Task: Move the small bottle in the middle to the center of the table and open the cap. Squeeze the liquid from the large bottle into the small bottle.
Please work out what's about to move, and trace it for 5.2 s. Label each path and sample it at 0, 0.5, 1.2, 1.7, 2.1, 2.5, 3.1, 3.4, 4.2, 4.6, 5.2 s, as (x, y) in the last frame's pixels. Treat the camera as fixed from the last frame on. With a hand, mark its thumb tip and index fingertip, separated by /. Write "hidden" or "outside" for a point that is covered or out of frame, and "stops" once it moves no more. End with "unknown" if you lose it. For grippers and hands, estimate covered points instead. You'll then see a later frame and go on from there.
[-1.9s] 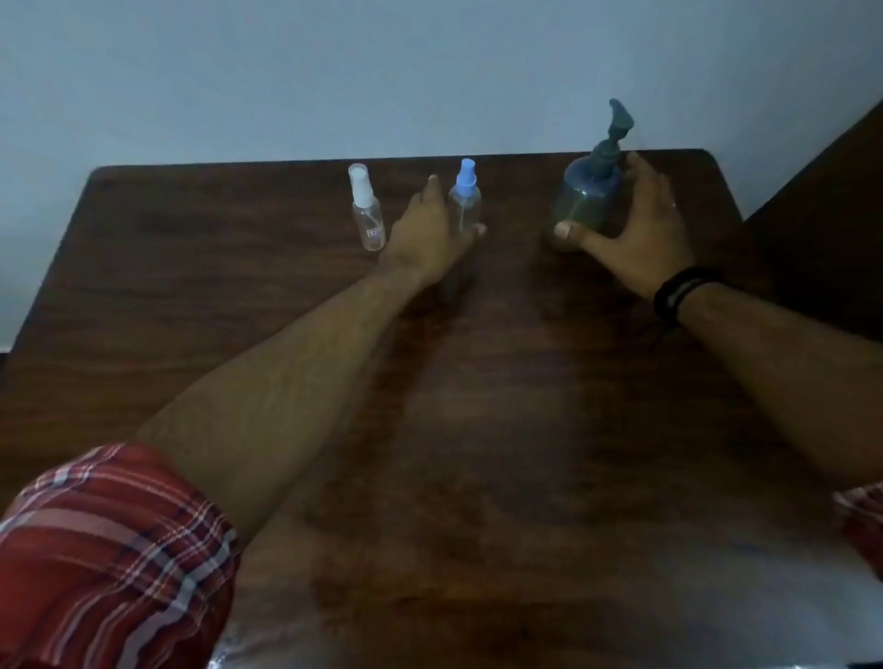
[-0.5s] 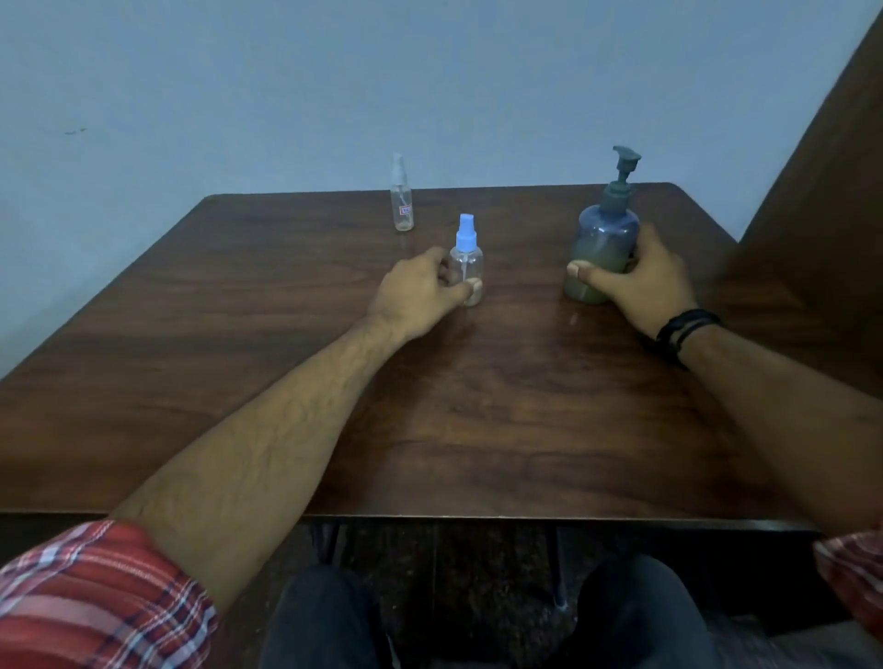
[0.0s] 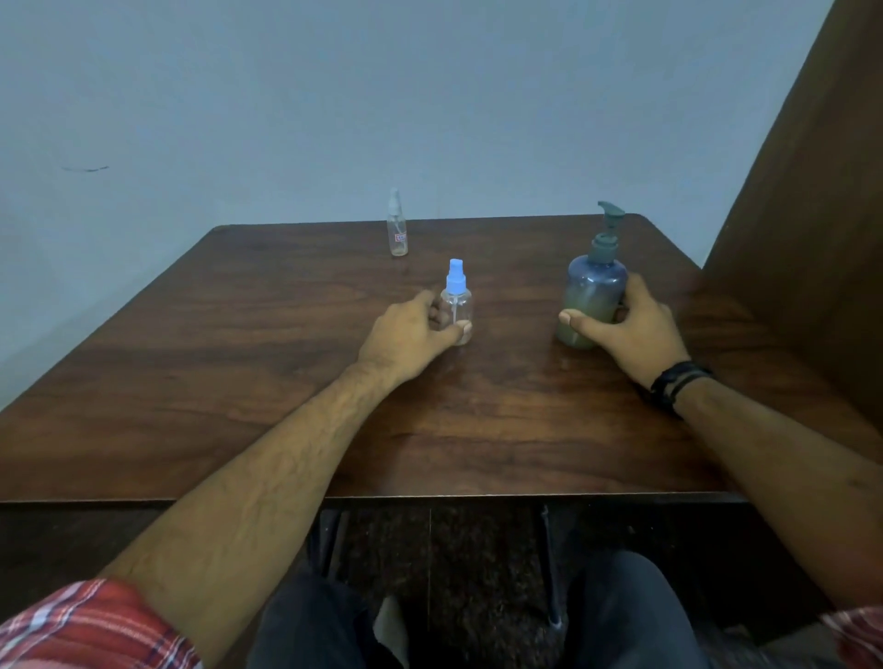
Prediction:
blue spray cap with tube: (455, 279) (456, 279) (464, 275) (462, 268) (463, 269) (448, 206) (413, 315) (413, 315) hidden hidden (426, 317)
large pump dispenser bottle: (593, 294) (591, 295) (591, 295) (591, 295) (591, 295) (591, 295) (591, 295) (591, 295) (580, 288) (529, 294) (532, 303)
left hand: (465, 325)/(441, 320) (475, 325)/(448, 308) (454, 283)/(459, 263) (482, 280)/(468, 256) (459, 285)/(456, 260) (475, 212)/(452, 225) (428, 314)/(404, 311) (423, 310)/(405, 297) (468, 311)/(456, 296) (468, 312)/(452, 303) (465, 309)/(447, 290)
right hand: (564, 314)/(599, 272) (609, 290)/(646, 257) (453, 310)/(455, 291) (442, 310)/(456, 289) (440, 307)/(456, 284) (440, 307)/(455, 286) (437, 310)/(460, 264) (468, 306)/(487, 263) (552, 284)/(604, 191) (494, 301)/(482, 212) (497, 309)/(467, 238)

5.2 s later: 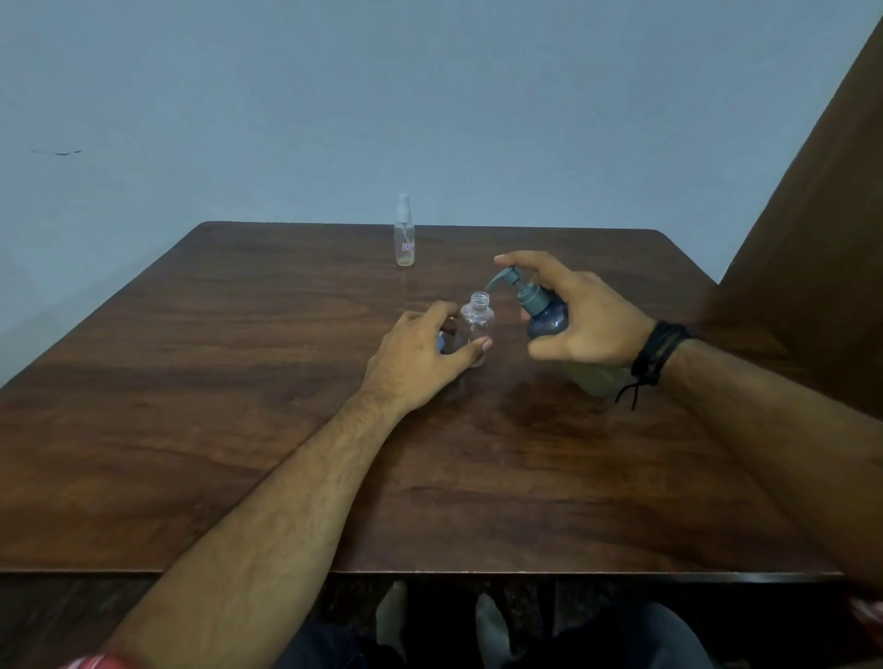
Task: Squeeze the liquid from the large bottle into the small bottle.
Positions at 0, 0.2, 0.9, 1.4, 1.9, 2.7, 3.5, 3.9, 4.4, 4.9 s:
right hand: (527, 342)/(495, 259) (512, 355)/(478, 266) (512, 336)/(493, 268) (512, 336)/(489, 267) (512, 338)/(489, 269) (511, 335)/(490, 266) (511, 334)/(494, 273) (510, 336)/(495, 274) (509, 334)/(490, 268) (507, 334)/(486, 268)

